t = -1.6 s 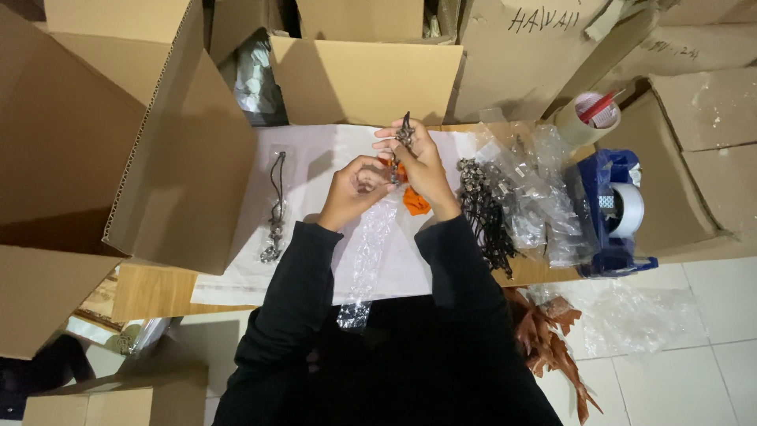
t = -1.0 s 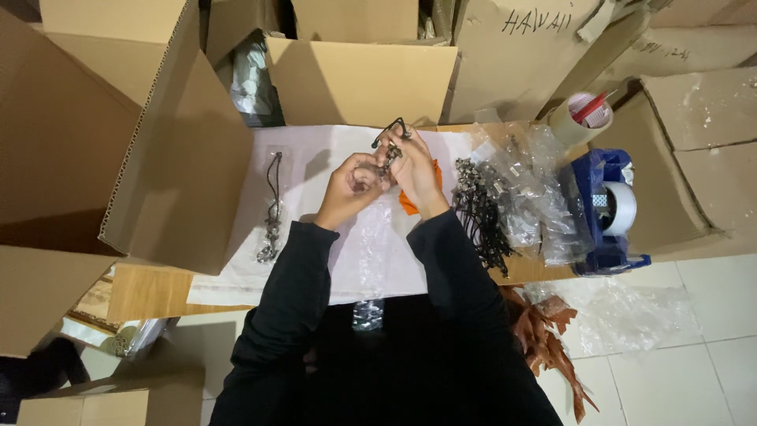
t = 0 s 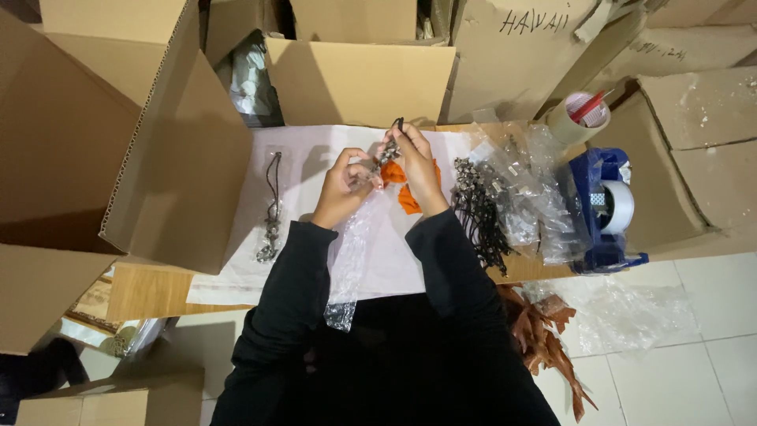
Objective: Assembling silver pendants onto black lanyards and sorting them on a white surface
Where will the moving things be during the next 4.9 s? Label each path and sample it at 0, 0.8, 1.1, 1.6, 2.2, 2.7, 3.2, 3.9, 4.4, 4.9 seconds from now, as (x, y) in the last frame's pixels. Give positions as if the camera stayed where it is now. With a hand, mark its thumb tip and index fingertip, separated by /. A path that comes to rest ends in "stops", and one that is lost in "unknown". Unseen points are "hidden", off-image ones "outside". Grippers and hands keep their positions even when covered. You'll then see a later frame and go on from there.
silver pendant on black cord: (390, 147) (393, 166) (401, 165) (395, 163) (387, 146) (383, 145) (386, 150) (396, 147) (415, 143) (409, 145)
long clear plastic sleeve: (352, 248) (375, 259) (364, 259) (356, 256) (348, 244) (355, 239) (349, 237) (344, 237) (351, 247) (349, 244)
left hand: (376, 185)/(369, 156) (385, 192)/(378, 163) (391, 197)/(384, 163) (388, 187)/(377, 156) (373, 173)/(361, 151) (363, 166)/(350, 151) (360, 162)/(348, 149) (371, 179)/(367, 164) (382, 195)/(388, 180) (380, 183)/(387, 175)
right hand: (394, 130)/(389, 133) (398, 127)/(397, 139) (408, 125)/(409, 148) (401, 127)/(401, 146) (387, 132)/(385, 131) (360, 160)/(366, 147) (363, 158)/(367, 149) (374, 151)/(379, 145) (395, 142)/(403, 137) (388, 149)/(393, 140)

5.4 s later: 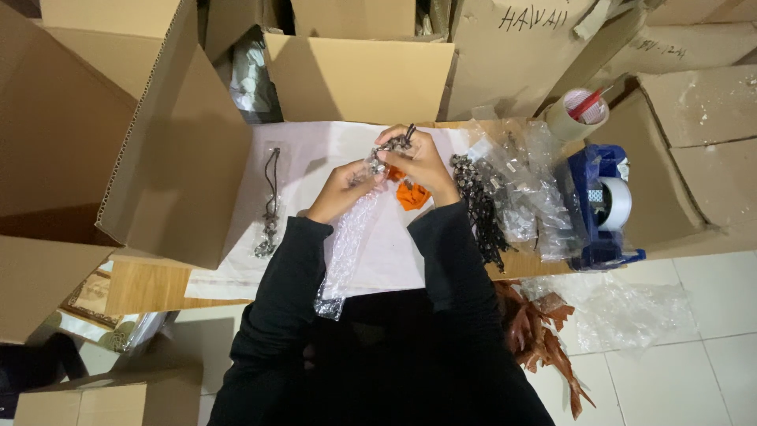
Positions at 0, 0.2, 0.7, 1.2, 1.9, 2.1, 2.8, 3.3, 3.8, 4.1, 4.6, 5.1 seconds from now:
silver pendant on black cord: (394, 146) (393, 150) (389, 150) (381, 148) (389, 153) (385, 158) (381, 160) (378, 157) (384, 155) stops
long clear plastic sleeve: (345, 240) (344, 242) (358, 245) (360, 247) (365, 250) (363, 253) (370, 250) (368, 244) (343, 242) stops
left hand: (384, 179)/(385, 177) (377, 177)/(375, 171) (375, 182)/(371, 172) (372, 179)/(374, 165) (376, 184)/(366, 161) (377, 184)/(369, 159) (368, 181)/(357, 159) (362, 178)/(358, 154) (365, 175)/(361, 148) (368, 175)/(365, 148) (363, 172)/(360, 143) (373, 177)/(368, 148)
right hand: (375, 157)/(378, 142) (372, 163)/(374, 153) (367, 160)/(367, 152) (368, 163)/(368, 146) (369, 168)/(367, 155) (368, 172)/(363, 160) (365, 176)/(359, 164) (368, 167)/(358, 157) (368, 168)/(365, 156) (370, 162)/(361, 151) (385, 137)/(374, 131) (376, 151)/(377, 140)

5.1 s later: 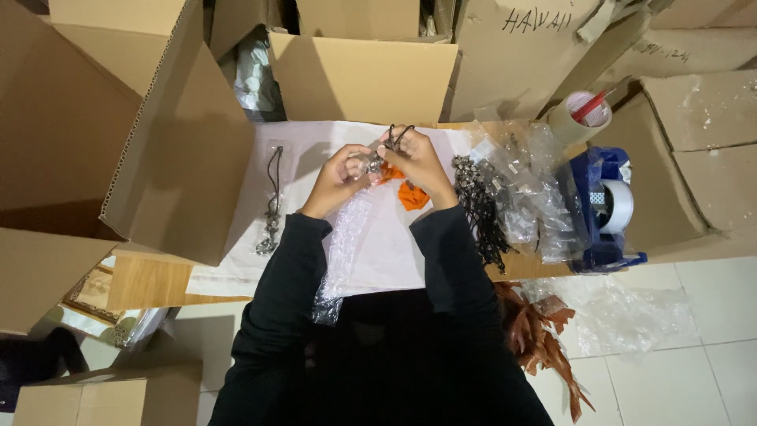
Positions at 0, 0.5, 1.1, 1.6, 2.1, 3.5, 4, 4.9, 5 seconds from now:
silver pendant on black cord: (384, 151) (382, 153) (379, 150) (378, 156) (373, 153) (370, 83) (351, 100) (364, 143) (365, 145)
long clear plastic sleeve: (344, 240) (344, 242) (343, 241) (343, 244) (349, 243) (360, 134) (335, 153) (359, 171) (360, 170)
left hand: (374, 177)/(370, 149) (374, 176)/(367, 149) (370, 176)/(363, 145) (372, 179)/(365, 146) (370, 174)/(362, 145) (361, 167)/(374, 169) (337, 158)/(329, 127) (379, 171)/(376, 170) (380, 170)/(374, 168)
right hand: (378, 151)/(379, 140) (379, 158)/(376, 151) (371, 163)/(367, 150) (370, 171)/(364, 160) (371, 162)/(368, 156) (351, 84)/(357, 77) (336, 99)/(339, 96) (356, 89)/(344, 102) (358, 92)/(350, 107)

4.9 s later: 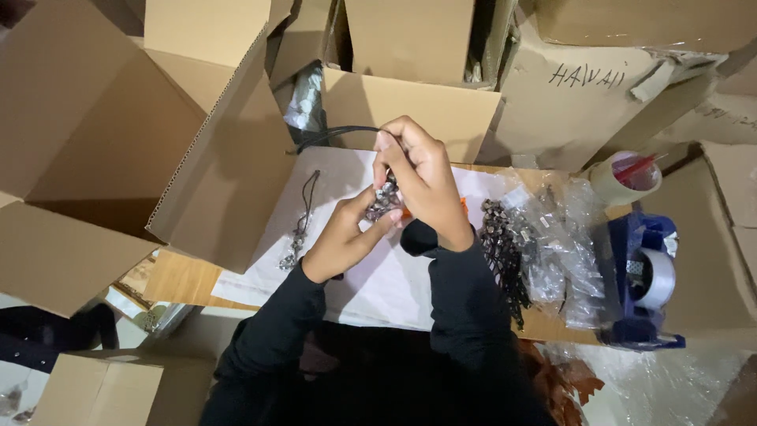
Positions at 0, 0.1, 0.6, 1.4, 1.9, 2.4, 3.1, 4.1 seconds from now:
silver pendant on black cord: (386, 187) (385, 189) (387, 199) (390, 201) (391, 204) (378, 212) (373, 218) (355, 213)
long clear plastic sleeve: (378, 211) (379, 210) (377, 213) (387, 221) (396, 223) (383, 226) (369, 237) (355, 220)
left hand: (398, 213)/(395, 211) (398, 213)/(393, 210) (392, 217)/(392, 202) (385, 217)/(384, 180) (404, 221)/(407, 188) (400, 223)/(409, 197) (390, 217)/(402, 223) (379, 214)/(363, 164)
right hand: (382, 138)/(370, 149) (382, 143)/(374, 155) (405, 171)/(396, 164) (387, 181)/(389, 174) (389, 178)/(394, 176) (386, 189)/(375, 186) (387, 218)/(390, 204) (366, 202)/(366, 203)

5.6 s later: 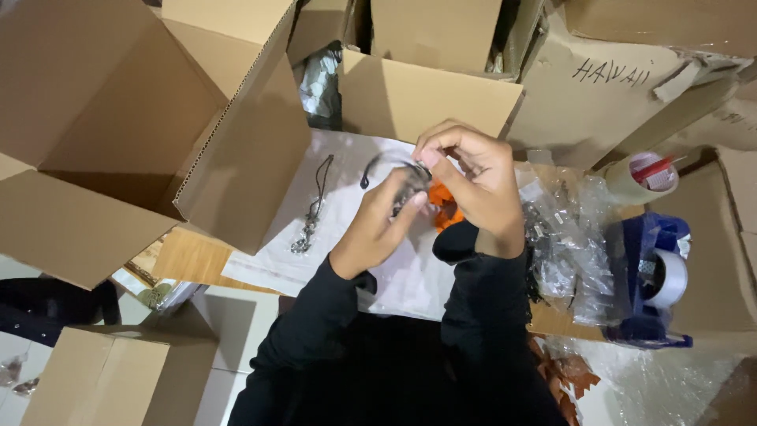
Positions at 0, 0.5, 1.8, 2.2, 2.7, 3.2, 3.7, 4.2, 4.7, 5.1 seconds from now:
silver pendant on black cord: (406, 183) (402, 204) (410, 198) (393, 224) (398, 217) (370, 243) (378, 237) (401, 281) (352, 240) (362, 236)
long clear plastic sleeve: (407, 199) (402, 217) (409, 200) (394, 212) (397, 206) (368, 233) (381, 227) (401, 255) (346, 220) (358, 213)
left hand: (425, 199)/(428, 184) (426, 217)/(439, 202) (412, 208)/(426, 194) (381, 183)/(407, 171) (387, 190)/(393, 175) (373, 204)/(369, 205) (393, 236)/(398, 206) (412, 222)/(414, 227) (341, 189)/(349, 189) (356, 185)/(363, 186)
right hand: (421, 153)/(417, 154) (414, 197)/(418, 153) (449, 190)/(457, 119) (404, 199)/(410, 142) (403, 158)/(404, 151) (381, 211)/(384, 202) (386, 221)/(385, 208) (497, 271)/(513, 251) (672, 288)/(667, 292) (679, 300)/(676, 304)

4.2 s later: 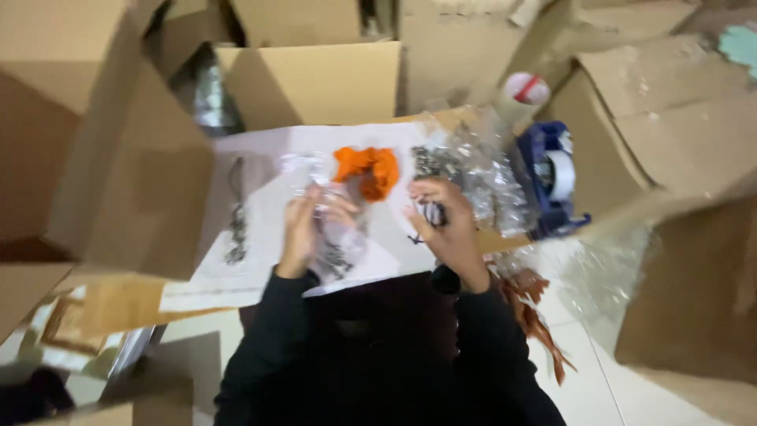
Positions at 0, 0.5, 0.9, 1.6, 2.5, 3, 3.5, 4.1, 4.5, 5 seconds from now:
silver pendant on black cord: (331, 246) (288, 232) (293, 223) (288, 223) (284, 222) (287, 223) (288, 221) (295, 220) (315, 225) (306, 225)
long clear plastic sleeve: (324, 222) (275, 215) (282, 203) (278, 202) (275, 203) (279, 203) (278, 200) (291, 198) (312, 196) (304, 195)
small piece of clear tape: hidden hidden hidden (569, 198) (573, 209) (575, 214) (576, 243) (382, 217) (310, 173) (303, 165)
left hand: (323, 189)/(327, 193) (259, 186)/(267, 183) (270, 176)/(277, 175) (265, 176)/(274, 176) (263, 174)/(270, 179) (267, 175)/(275, 178) (271, 174)/(274, 171) (288, 165)/(295, 165) (309, 165)/(313, 156) (306, 172)/(310, 157)
right hand: (405, 205)/(412, 183) (562, 177)/(561, 183) (573, 186)/(571, 191) (569, 200)/(570, 212) (575, 211)/(573, 226) (579, 217)/(573, 222) (571, 242)/(566, 242) (382, 227)/(382, 205) (311, 176)/(317, 166) (304, 172)/(310, 165)

